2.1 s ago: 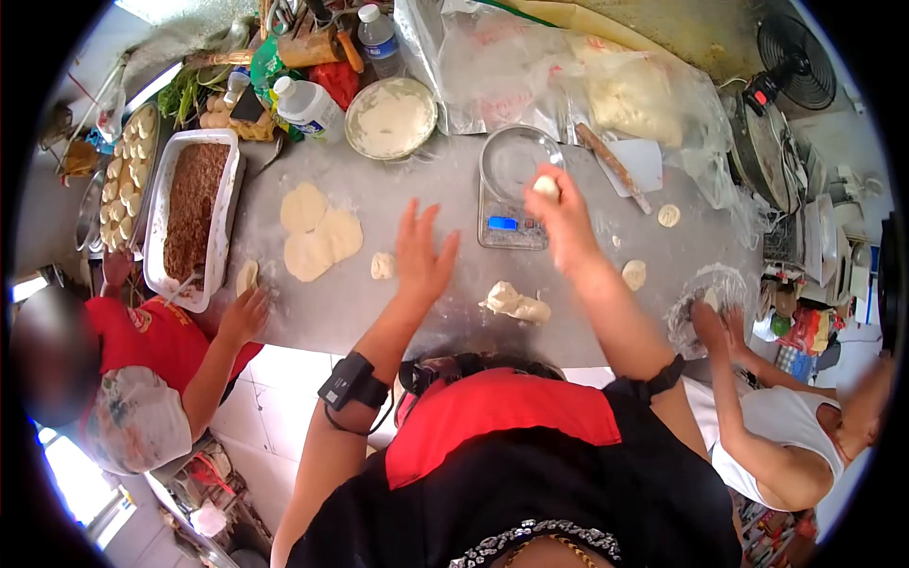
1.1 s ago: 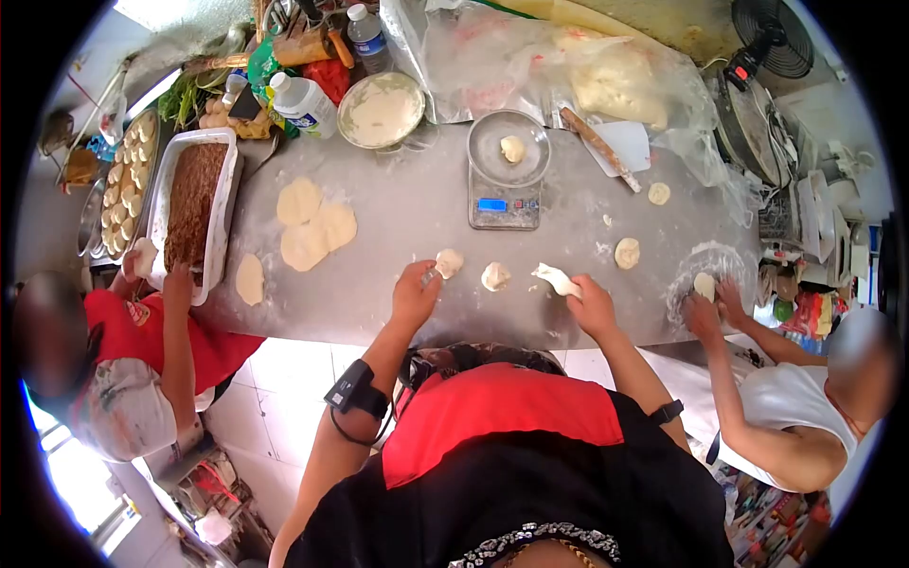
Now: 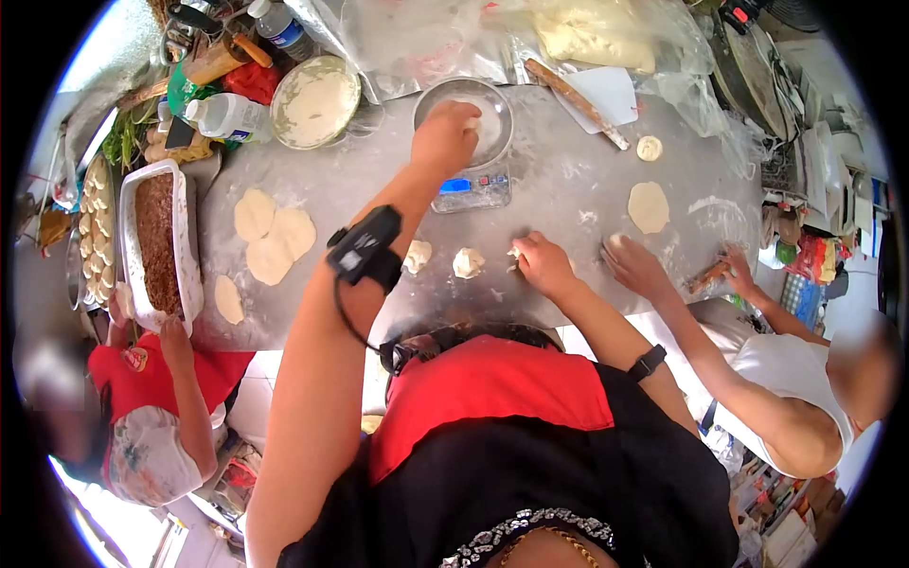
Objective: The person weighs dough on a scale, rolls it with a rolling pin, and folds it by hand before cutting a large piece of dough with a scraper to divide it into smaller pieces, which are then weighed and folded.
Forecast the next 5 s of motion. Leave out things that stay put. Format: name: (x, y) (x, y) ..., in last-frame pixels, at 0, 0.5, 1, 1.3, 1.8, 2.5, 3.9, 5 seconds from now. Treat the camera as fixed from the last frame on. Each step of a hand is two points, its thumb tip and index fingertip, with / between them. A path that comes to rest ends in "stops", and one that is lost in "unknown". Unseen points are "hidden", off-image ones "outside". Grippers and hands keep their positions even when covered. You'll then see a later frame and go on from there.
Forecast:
round dough ball: (470, 126) (432, 253) (432, 273) (437, 278) (436, 265) (466, 151) stops
elongated dough strip: (540, 258) (522, 264) (547, 268) (542, 301) (542, 301) (526, 257) (518, 252) (566, 233)
left hand: (469, 131)/(478, 109) (417, 241)/(434, 232) (419, 268)/(431, 252) (417, 269)/(433, 255) (430, 277)/(433, 241) (404, 213)/(398, 201) (515, 243)/(521, 226) (463, 135)/(455, 133)
right hand: (523, 256)/(518, 249) (515, 269)/(516, 272) (512, 257)/(522, 251) (487, 289)/(486, 290) (467, 283)/(464, 268) (525, 264)/(526, 263) (523, 256)/(524, 252) (572, 212)/(572, 214)

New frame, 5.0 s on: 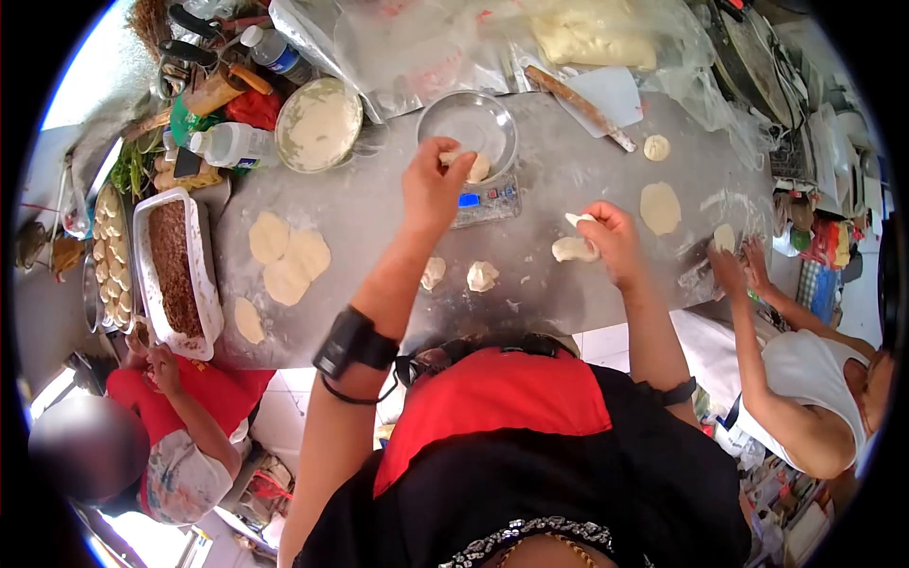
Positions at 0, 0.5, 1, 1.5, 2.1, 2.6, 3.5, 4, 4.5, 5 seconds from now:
round dough ball: (476, 166) (476, 166) (476, 166) (470, 165) (438, 217) (442, 267) (456, 147) (456, 147) (456, 147) (445, 132)
elongated dough strip: (575, 247) (584, 229) (566, 217) stops
left hand: (466, 154)/(459, 153) (432, 151)/(429, 151) (382, 261)/(384, 258) (385, 252)/(387, 248) (440, 206)/(438, 189) (428, 257)/(442, 242) (391, 212)/(403, 208) (395, 248)/(399, 243) (405, 166)/(406, 156) (450, 140)/(439, 117)
right hand: (580, 225)/(580, 227) (586, 217)/(591, 216) (586, 198)/(595, 198) (477, 174)/(474, 156) (453, 239)/(449, 198) (492, 284)/(499, 282) (539, 245)/(545, 243) (524, 262)/(531, 265) (540, 234)/(544, 240) (546, 226)/(546, 226)

